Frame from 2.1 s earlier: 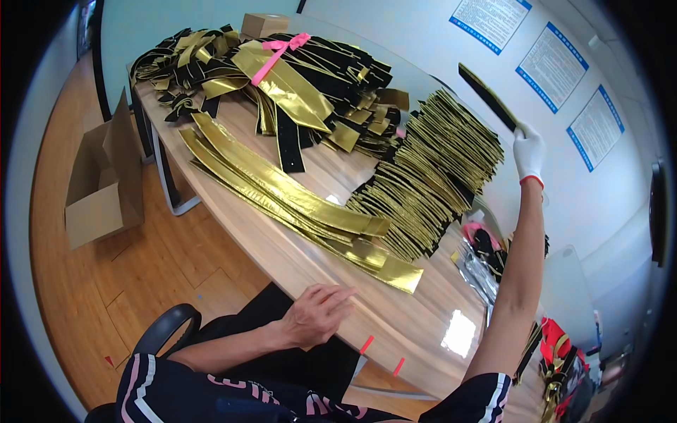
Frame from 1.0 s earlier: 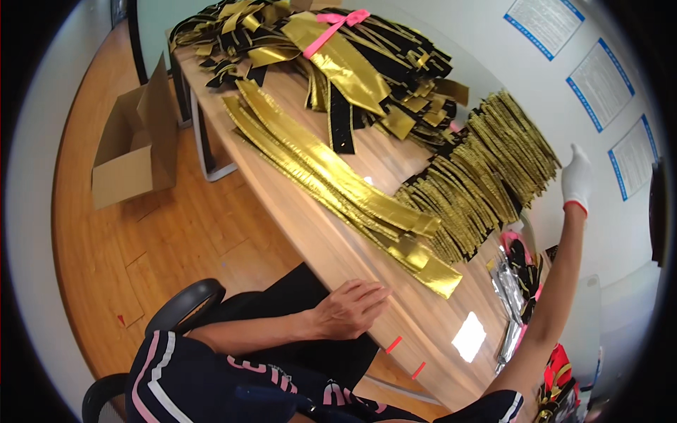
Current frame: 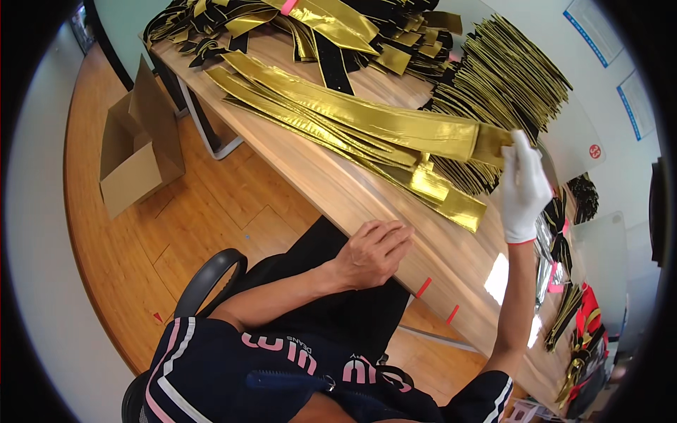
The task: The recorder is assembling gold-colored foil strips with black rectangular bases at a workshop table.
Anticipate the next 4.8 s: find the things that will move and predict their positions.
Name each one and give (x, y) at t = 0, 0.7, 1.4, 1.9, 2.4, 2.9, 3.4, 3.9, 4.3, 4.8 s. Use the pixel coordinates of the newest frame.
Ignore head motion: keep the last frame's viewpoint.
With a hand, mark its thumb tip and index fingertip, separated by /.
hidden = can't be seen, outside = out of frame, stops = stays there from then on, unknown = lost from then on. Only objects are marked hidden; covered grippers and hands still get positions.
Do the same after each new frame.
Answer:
gold foil strip with black backing: (372, 116) (379, 137) (428, 145) (513, 210) (509, 307) (474, 289) (454, 275) stops
small triangular black and gold scrap: (517, 198) (517, 198) (517, 198) (517, 198) (517, 198) (517, 198) (517, 198) (509, 209) (521, 271) (469, 283)
left hand: (394, 259)/(408, 240) (433, 191)/(455, 151) (395, 142)/(422, 121) (412, 194)/(432, 151) (458, 216)/(487, 211) (417, 246)/(439, 241) (383, 266)/(395, 251) (383, 267)/(397, 255) (382, 263)/(398, 250) (446, 291)/(464, 259)
right hand: (509, 150)/(516, 127) (497, 177)/(499, 165) (516, 196)/(521, 177) (594, 265)/(608, 249) (579, 381)/(596, 366) (530, 337)/(536, 323) (517, 211)/(522, 197) (510, 211)/(514, 200) (526, 268)/(524, 247) (466, 285)/(473, 266)

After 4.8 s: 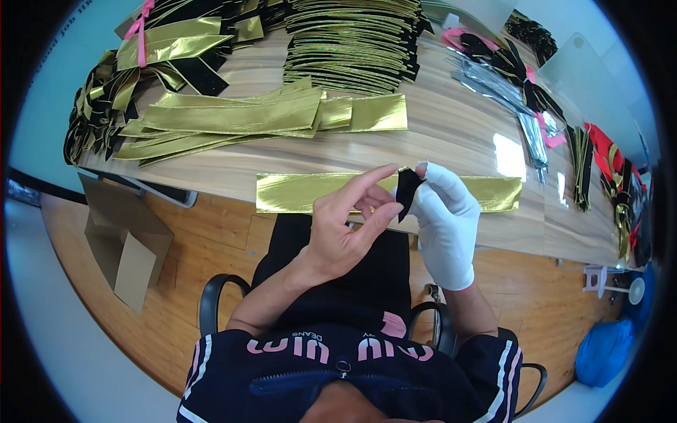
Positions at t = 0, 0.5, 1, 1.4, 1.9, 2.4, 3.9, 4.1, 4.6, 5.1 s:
small triangular black and gold scrap: (407, 188) (392, 188) (398, 189) (400, 190) (422, 182) (435, 155) (471, 88) (465, 86) (459, 93) (461, 96)
left hand: (394, 210)/(392, 164) (380, 196)/(366, 150) (383, 195)/(382, 174) (384, 198)/(383, 170) (365, 193)/(369, 168) (361, 201)/(368, 187) (311, 208)/(314, 196) stops
right hand: (418, 191)/(414, 166) (431, 185)/(418, 165) (432, 185)/(412, 180) (420, 192)/(405, 190) (435, 186)/(425, 190) (448, 159)/(440, 164) (477, 102)/(482, 91) (466, 92)/(473, 86) (467, 87)/(468, 84) (460, 99)/(458, 84)

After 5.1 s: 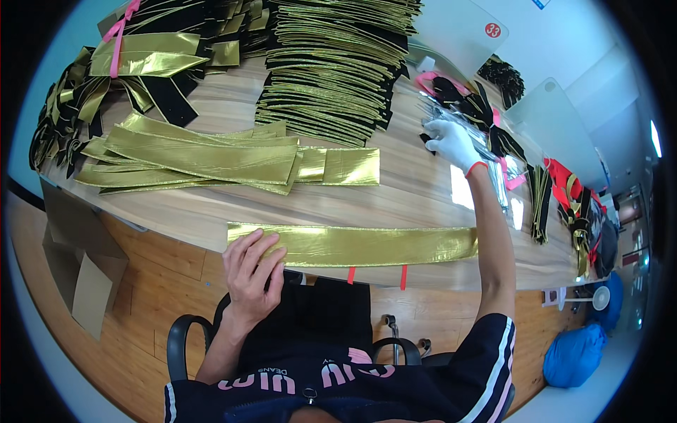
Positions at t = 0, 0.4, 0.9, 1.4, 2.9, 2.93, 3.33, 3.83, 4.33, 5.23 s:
gold foil strip with black backing: (358, 246) (358, 246) (358, 246) (339, 249) (299, 252) (298, 251) (315, 259) (320, 259) (329, 261) (339, 264)
small triangular black and gold scrap: (427, 142) (437, 96) (419, 114) stops
left hand: (278, 263)/(281, 252) (276, 263)/(280, 251) (279, 265)/(282, 251) (258, 262)/(262, 251) (242, 248)/(246, 251) (241, 248)/(245, 251) (241, 245)/(239, 248) (266, 252)/(258, 253) (276, 256)/(264, 262) (275, 258)/(263, 251)
right hand: (427, 145)/(425, 129) (443, 94)/(444, 83) (449, 129)/(442, 120) (361, 270)/(358, 231) (320, 269)/(302, 252) (319, 266)/(301, 249) (278, 227)/(265, 210) (277, 222)/(273, 211) (289, 224)/(284, 215) (286, 222)/(279, 215)

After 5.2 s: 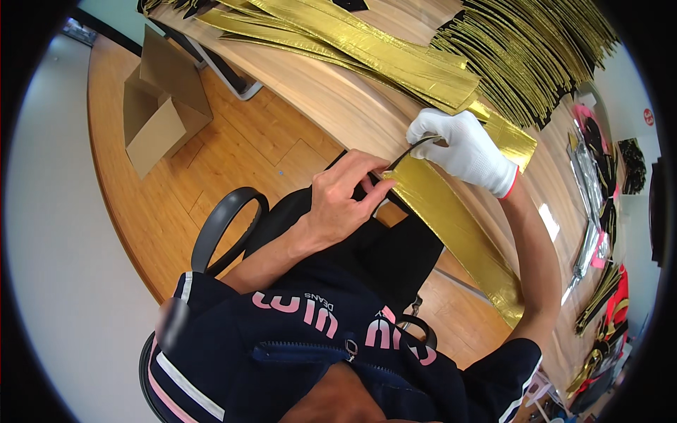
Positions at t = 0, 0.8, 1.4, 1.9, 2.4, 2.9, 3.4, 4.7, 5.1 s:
gold foil strip with black backing: (453, 224) (453, 226) (458, 232) (458, 235) (458, 239) (468, 235) (459, 232) (485, 265) (468, 248)
left hand: (391, 180)/(385, 165) (380, 176)/(378, 157) (380, 179)/(388, 173) (378, 187)/(387, 178) (369, 193)/(386, 179) (374, 204)/(400, 182) (402, 211)/(431, 191) (417, 225)/(445, 200) (401, 216)/(442, 206)
right hand: (421, 152)/(418, 142) (419, 150)/(424, 144) (427, 149)/(424, 148) (430, 155)/(424, 153) (434, 159)/(424, 152) (440, 161)/(424, 153) (463, 204)/(460, 174) (437, 254)/(442, 225) (455, 294)/(456, 281)

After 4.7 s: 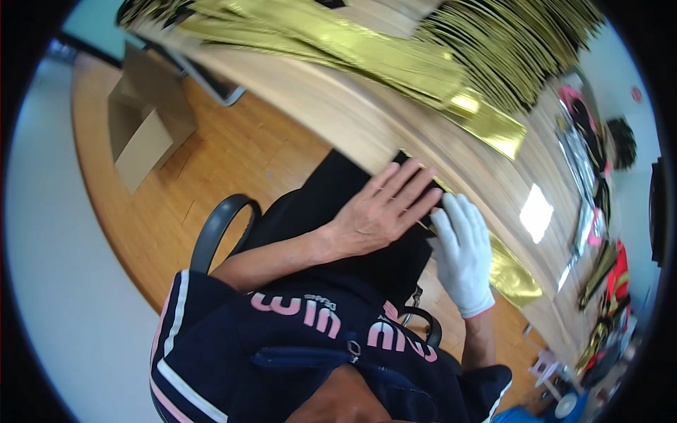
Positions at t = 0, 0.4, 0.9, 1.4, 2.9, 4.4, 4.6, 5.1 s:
gold foil strip with black backing: (481, 249) (462, 233) (470, 238) (436, 218) (433, 204) stops
left hand: (409, 216)/(433, 188) (392, 209)/(431, 195) (387, 210)/(434, 196) (388, 211)/(427, 189) (394, 207)/(422, 188) (388, 205)/(426, 190) stops
right hand: (431, 243)/(434, 213) (454, 280)/(454, 267) (512, 296)/(502, 296) (456, 256)/(469, 241) (429, 242)/(455, 217) (431, 231)/(459, 206) (431, 234)/(459, 206) (431, 239)/(468, 212)

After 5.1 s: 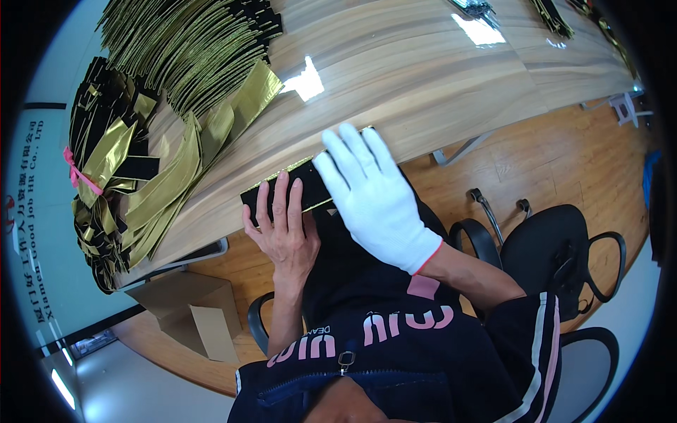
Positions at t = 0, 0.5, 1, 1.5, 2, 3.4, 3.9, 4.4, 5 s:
gold foil strip with black backing: (312, 177) (324, 176) (320, 176) (318, 187) (323, 178) (324, 82) hidden outside hidden
left hand: (302, 211)/(297, 179) (301, 212)/(299, 180) (301, 210)/(297, 181) (300, 213)/(297, 183) (303, 203)/(305, 178) (267, 231)/(238, 217) (272, 231)/(258, 219) (277, 226)/(265, 213) (276, 228)/(264, 215)
right hand: (343, 196)/(326, 153) (358, 187)/(353, 141) (365, 178)/(351, 133) (371, 179)/(353, 147) (405, 167)/(379, 137) (394, 9)/outside unknown

